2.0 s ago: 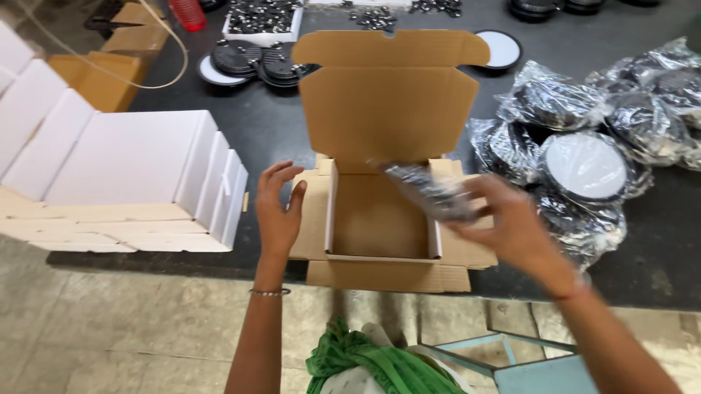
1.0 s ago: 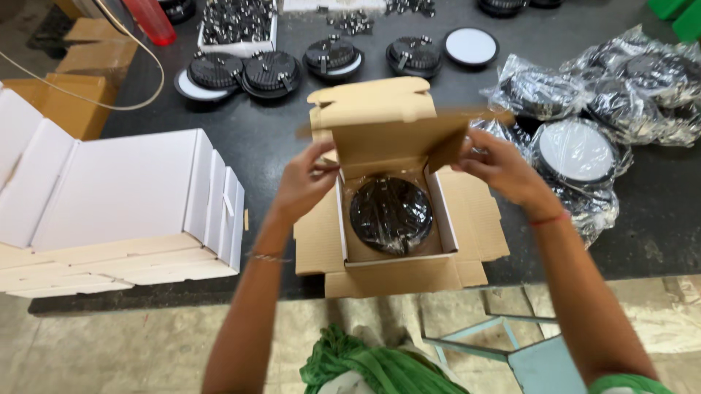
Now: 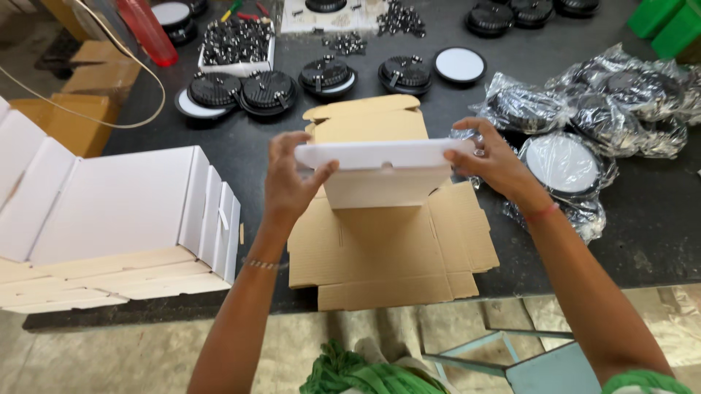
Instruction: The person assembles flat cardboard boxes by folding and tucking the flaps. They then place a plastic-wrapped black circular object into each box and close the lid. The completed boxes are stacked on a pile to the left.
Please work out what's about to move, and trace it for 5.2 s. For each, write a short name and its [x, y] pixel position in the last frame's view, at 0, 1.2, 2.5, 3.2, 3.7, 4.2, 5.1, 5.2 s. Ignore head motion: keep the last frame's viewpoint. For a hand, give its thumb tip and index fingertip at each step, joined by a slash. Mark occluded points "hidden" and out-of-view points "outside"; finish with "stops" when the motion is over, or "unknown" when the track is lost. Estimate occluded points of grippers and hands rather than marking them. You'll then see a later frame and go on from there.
white and brown cardboard box: [383, 175] [387, 161] [384, 166] stops
left hand: [336, 164]/[307, 141] [328, 110]/[324, 117] [324, 126]/[322, 129] [327, 127]/[322, 129] [333, 126]/[328, 131] [335, 131]/[327, 131] [324, 158]/[324, 131] [321, 151]/[323, 129]
right hand: [450, 157]/[456, 132] [452, 123]/[448, 112] [452, 145]/[450, 123] [456, 150]/[455, 128] [457, 147]/[457, 124] [465, 145]/[462, 125] [463, 155]/[460, 132] [458, 155]/[459, 131]

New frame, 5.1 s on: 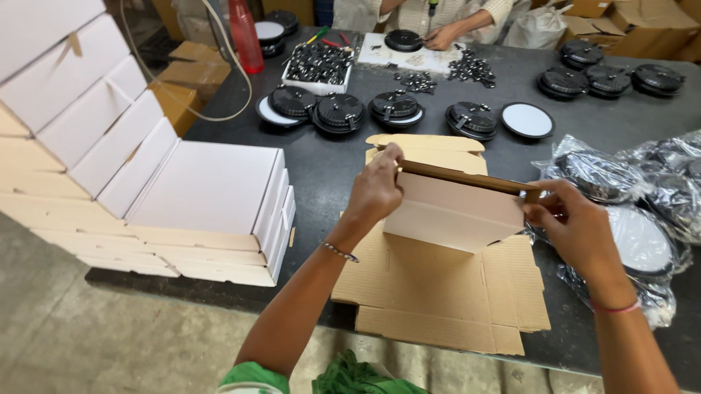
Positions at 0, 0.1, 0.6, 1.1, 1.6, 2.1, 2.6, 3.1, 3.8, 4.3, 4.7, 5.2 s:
white and brown cardboard box: [455, 206] [455, 206] [454, 204] [453, 210] [450, 202] [448, 207] [350, 182] [225, 172] [197, 172] stops
white and brown cardboard box: [436, 260] [436, 260] [436, 260] [436, 260] [436, 260] [436, 260] [436, 260] [436, 260] [436, 260] [431, 239] stops
left hand: [391, 183]/[398, 159] [390, 177]/[396, 157] [395, 166]/[399, 150] [399, 194]/[403, 159] [397, 191]/[399, 181] [417, 197]/[406, 156] [258, 223]/[273, 194] [189, 221]/[133, 202] [244, 251]/[216, 241] [342, 287]/[323, 271] [365, 295]/[364, 285] [444, 334]/[411, 271]
right hand: [533, 209]/[534, 186] [529, 208]/[533, 186] [525, 201]/[532, 181] [521, 210]/[530, 178] [512, 211]/[514, 198] [500, 237]/[503, 235] [422, 186]/[400, 182] [280, 150]/[288, 136] [356, 216]/[367, 193] [539, 316]/[548, 304] [514, 315]/[509, 305] [430, 312]/[452, 276]

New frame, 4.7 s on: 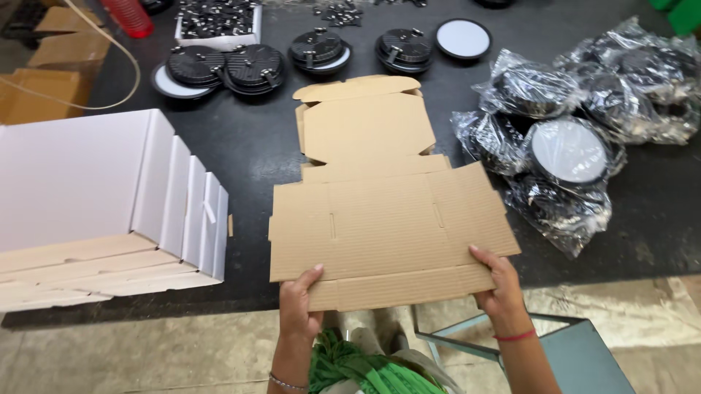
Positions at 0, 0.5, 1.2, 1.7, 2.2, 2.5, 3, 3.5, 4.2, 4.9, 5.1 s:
white and brown cardboard box: [381, 202] [377, 200] [377, 198] [373, 196] [374, 202] [376, 200] [374, 201] [374, 190] [377, 183] [386, 185] [388, 184]
left hand: [322, 266]/[321, 255] [407, 284]/[364, 231] [332, 192]/[325, 171] [336, 170]/[333, 177] [269, 262]/[285, 259] [354, 314]/[346, 297] [350, 294]/[345, 271] [271, 202]/[287, 192] [311, 162]/[330, 166] [342, 196]/[324, 182] [357, 201]/[326, 189]
right hand: [471, 249]/[467, 239] [390, 266]/[407, 225] [414, 186]/[419, 172] [414, 164]/[411, 167] [504, 238]/[481, 245] [419, 310]/[422, 296] [404, 316]/[404, 292] [410, 268]/[401, 261] [406, 270]/[397, 264] [386, 283]/[364, 271] [380, 282]/[377, 266]

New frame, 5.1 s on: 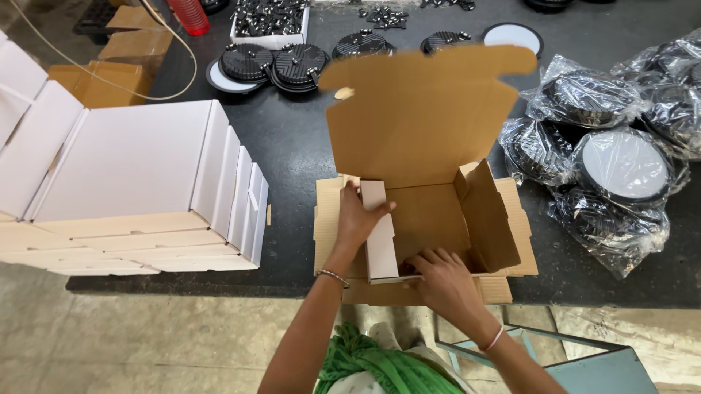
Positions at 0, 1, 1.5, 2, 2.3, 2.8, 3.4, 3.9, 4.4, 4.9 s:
white and brown cardboard box: [425, 186] [403, 182] [405, 180] [411, 180] [420, 180] [418, 183] [410, 186] [396, 187] [406, 181] [414, 184]
plastic-wrapped black round object: [623, 165] [623, 165] [623, 165] [623, 165] [623, 165] [623, 165] [623, 165] [623, 165] [644, 159] [441, 204]
left hand: [393, 201]/[362, 187] [353, 208]/[344, 196] [355, 190]/[352, 190] [366, 219]/[355, 189] [470, 259]/[460, 175] [475, 245]/[467, 185] [458, 209]/[475, 204] [460, 210]/[478, 201] [392, 220]/[397, 204] [338, 191]/[331, 179]
right hand: [411, 283]/[408, 266] [400, 279]/[402, 273] [400, 276]/[402, 271] [412, 277]/[407, 260] [546, 211]/[523, 205] [481, 223]/[474, 211] [458, 235]/[473, 227] [502, 209]/[519, 201] [648, 167]/[643, 152] [457, 159]/[450, 156]

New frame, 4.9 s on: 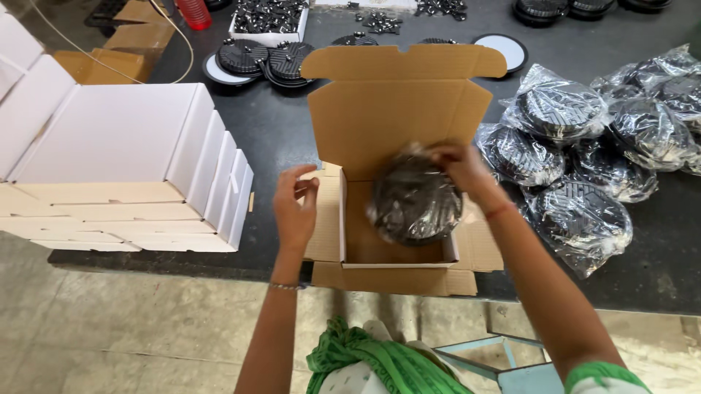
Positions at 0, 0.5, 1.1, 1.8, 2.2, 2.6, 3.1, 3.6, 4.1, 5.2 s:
white and brown cardboard box: [394, 181] [398, 174] [396, 226] [398, 195] [394, 149] [397, 140] [397, 140] [399, 140] [396, 144] [292, 116]
plastic-wrapped black round object: [416, 199] [390, 223] hidden hidden hidden hidden hidden hidden hidden hidden
left hand: [316, 180]/[309, 167] [341, 118]/[323, 108] [332, 220]/[343, 212] [346, 212]/[326, 171] [345, 126]/[336, 116] [344, 79]/[334, 87] [345, 80]/[340, 93] [347, 86]/[343, 91] [351, 141]/[341, 102] [181, 198]/[137, 171]
right hand: [436, 158]/[430, 155] [459, 119]/[480, 105] [463, 230]/[447, 215] [468, 207]/[471, 173] [464, 128]/[468, 110] [474, 86]/[473, 82] [469, 91]/[471, 86] [472, 105]/[474, 94] [462, 144]/[469, 108] [370, 103]/[352, 101]

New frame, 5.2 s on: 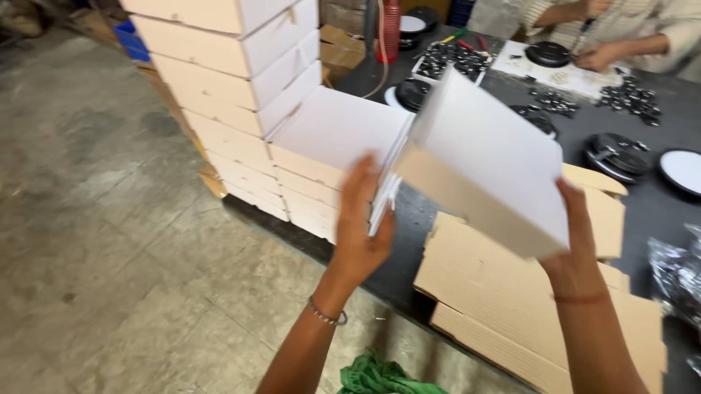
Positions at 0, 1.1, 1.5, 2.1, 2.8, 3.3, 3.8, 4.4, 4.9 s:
white and brown cardboard box: [487, 170] [338, 119] stops
small white paper strip: hidden [303, 56] [307, 38] hidden hidden [211, 383] [211, 383] [211, 383] hidden
left hand: [386, 206]/[380, 175] [368, 216]/[365, 198] [313, 67]/[310, 67] [282, 20]/[277, 9] [280, 195]/[270, 192] [277, 352]/[268, 321] [369, 288]/[370, 268] [392, 284]/[373, 262] [408, 289]/[391, 266]
right hand: [564, 183]/[538, 173] [456, 161]/[453, 155] [529, 309]/[517, 301] [539, 345]/[525, 335] [550, 359]/[531, 346] [414, 224]/[404, 237] [358, 337]/[363, 335] outside outside

